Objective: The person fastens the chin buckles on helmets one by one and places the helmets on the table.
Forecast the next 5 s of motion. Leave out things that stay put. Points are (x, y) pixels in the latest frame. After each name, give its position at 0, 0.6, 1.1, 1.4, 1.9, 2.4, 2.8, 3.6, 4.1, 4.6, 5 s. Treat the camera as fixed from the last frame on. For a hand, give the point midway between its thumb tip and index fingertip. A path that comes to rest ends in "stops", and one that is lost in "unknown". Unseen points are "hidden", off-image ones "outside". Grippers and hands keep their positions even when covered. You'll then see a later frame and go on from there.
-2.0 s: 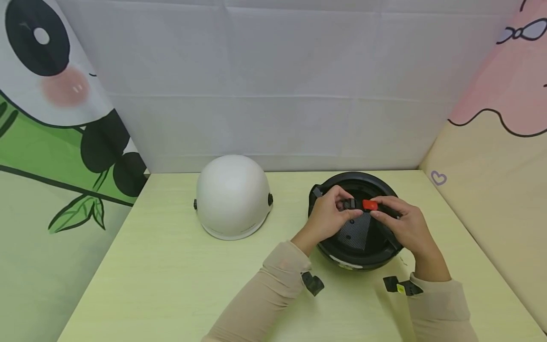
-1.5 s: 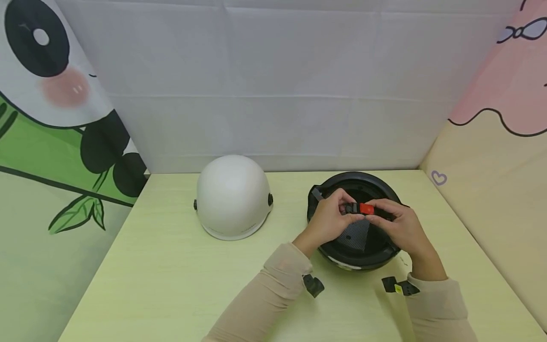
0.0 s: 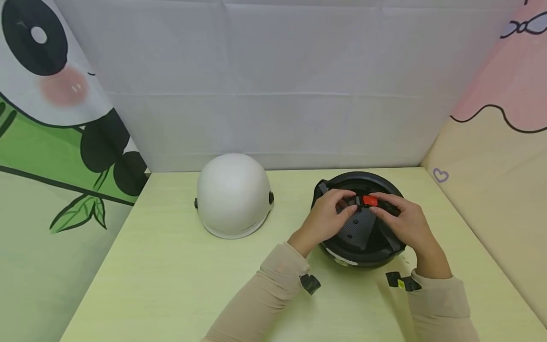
black helmet: (360, 219) (362, 220) (364, 220) (365, 219) (366, 217) (366, 217) (366, 218) (369, 217) (375, 217) stops
left hand: (347, 201) (349, 207) (360, 219) (374, 230) (385, 246) (386, 247) (381, 249) (379, 240) (374, 235) (371, 234) (366, 233)
right hand: (362, 201) (365, 201) (377, 201) (387, 202) (396, 206) (399, 207) (398, 208) (399, 195) (397, 187) (392, 183) (386, 181)

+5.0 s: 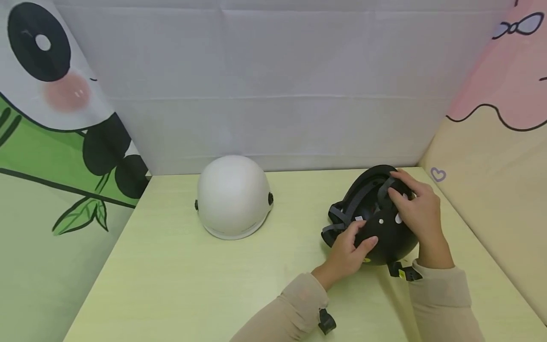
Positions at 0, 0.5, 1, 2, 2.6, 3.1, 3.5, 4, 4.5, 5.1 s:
black helmet: (376, 215) (373, 212) (374, 212) (379, 210) (376, 210) (367, 211) (364, 210) (357, 207) (359, 204) (361, 208)
left hand: (364, 231) (354, 226) (351, 226) (349, 216) (337, 207) (322, 209) (326, 208) (322, 208) (328, 207) (330, 214)
right hand: (382, 180) (388, 178) (394, 189) (386, 182) (386, 180) unknown

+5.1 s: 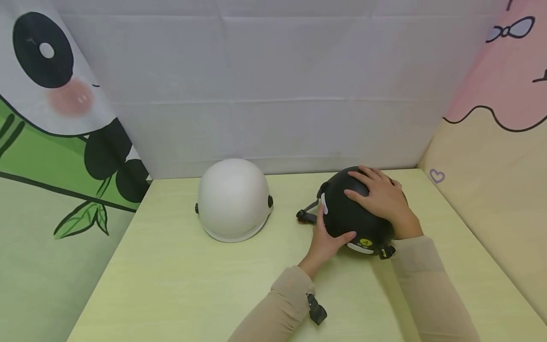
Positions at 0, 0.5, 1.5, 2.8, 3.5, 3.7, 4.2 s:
black helmet: (360, 209) (368, 213) (373, 209) (376, 204) stops
left hand: (329, 216) (333, 223) (335, 220) (306, 217) (302, 222) (299, 222) (287, 216)
right hand: (340, 182) (336, 189) (338, 186) (341, 181) (329, 188) (325, 191) (313, 194)

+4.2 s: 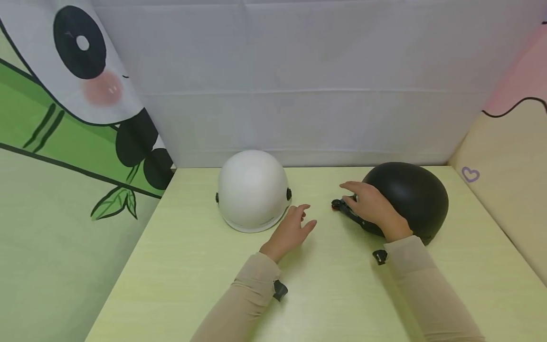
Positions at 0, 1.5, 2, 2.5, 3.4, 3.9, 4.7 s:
left hand: (305, 213) (265, 186) (256, 182) (251, 179) (247, 178) (246, 178) (246, 174)
right hand: (334, 192) (297, 199) (289, 200) (281, 201) (274, 199) (274, 198) (281, 187)

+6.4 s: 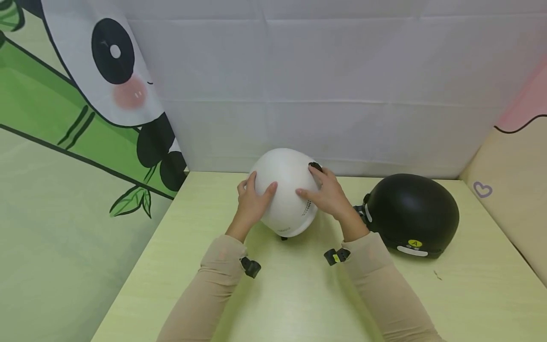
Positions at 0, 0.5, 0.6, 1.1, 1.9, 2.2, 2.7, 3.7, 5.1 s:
white helmet: (285, 193) (289, 192) (289, 193) (291, 193) (292, 195) (294, 195) (294, 196) (292, 202) (295, 211)
left hand: (258, 177) (258, 178) (258, 179) (258, 181) (276, 171) (274, 173) (270, 180) (262, 185) (273, 187)
right hand: (297, 178) (296, 174) (296, 174) (293, 174) (299, 178) (301, 176) (294, 179) (284, 189) (322, 197)

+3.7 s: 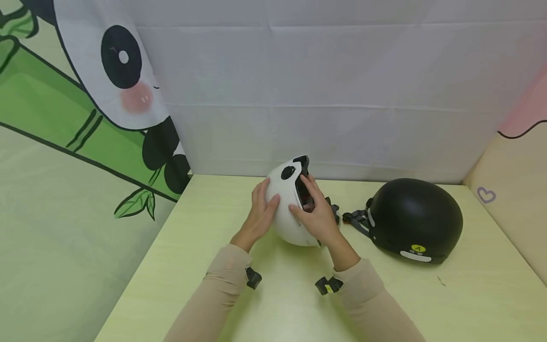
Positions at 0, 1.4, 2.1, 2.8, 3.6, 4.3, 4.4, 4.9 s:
white helmet: (296, 202) (298, 212) (292, 217) (291, 220) (288, 219) stops
left hand: (266, 186) (276, 188) (257, 198) (241, 205) (237, 205) stops
right hand: (287, 190) (325, 198) (331, 211) (333, 220) (332, 229) (327, 234) (326, 233) (321, 232)

